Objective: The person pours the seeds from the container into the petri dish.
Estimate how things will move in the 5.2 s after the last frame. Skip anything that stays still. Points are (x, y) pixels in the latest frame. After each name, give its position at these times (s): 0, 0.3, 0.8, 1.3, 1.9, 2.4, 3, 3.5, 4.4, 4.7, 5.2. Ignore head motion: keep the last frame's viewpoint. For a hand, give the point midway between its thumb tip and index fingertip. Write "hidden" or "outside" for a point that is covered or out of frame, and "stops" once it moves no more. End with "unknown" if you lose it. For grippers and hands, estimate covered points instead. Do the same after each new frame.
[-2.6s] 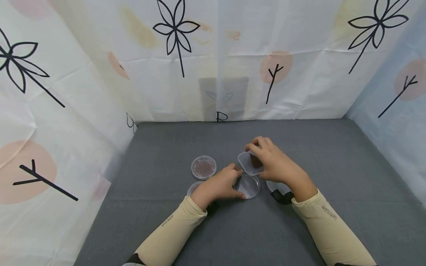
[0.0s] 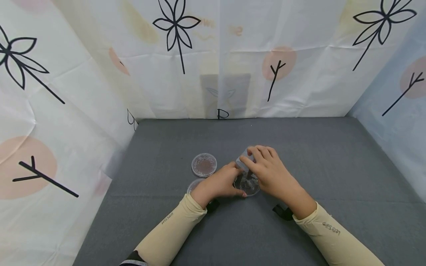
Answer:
clear square plastic seed container: (248, 163) (248, 162) (248, 162) (248, 162) (248, 162) (248, 162) (248, 162) (253, 160) (269, 151) stops
right hand: (248, 163) (249, 164) (249, 163) (248, 164) (248, 165) (248, 164) (247, 164) (255, 162) (274, 148) (278, 161) (279, 183)

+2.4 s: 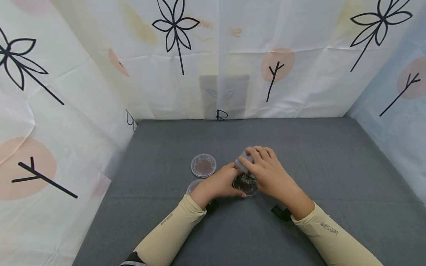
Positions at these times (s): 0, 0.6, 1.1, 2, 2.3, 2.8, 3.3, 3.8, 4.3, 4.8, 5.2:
clear square plastic seed container: (247, 163) (247, 163) (253, 161) (268, 151) stops
clear round petri dish lid: hidden hidden (280, 184) (280, 184) (280, 184) (278, 183) (279, 184) (276, 181) (273, 179) (262, 186) (252, 186)
right hand: (247, 165) (246, 164) (254, 162) (273, 149) (277, 161) (278, 183) (283, 187) (280, 179) (275, 177) (258, 188) (251, 192)

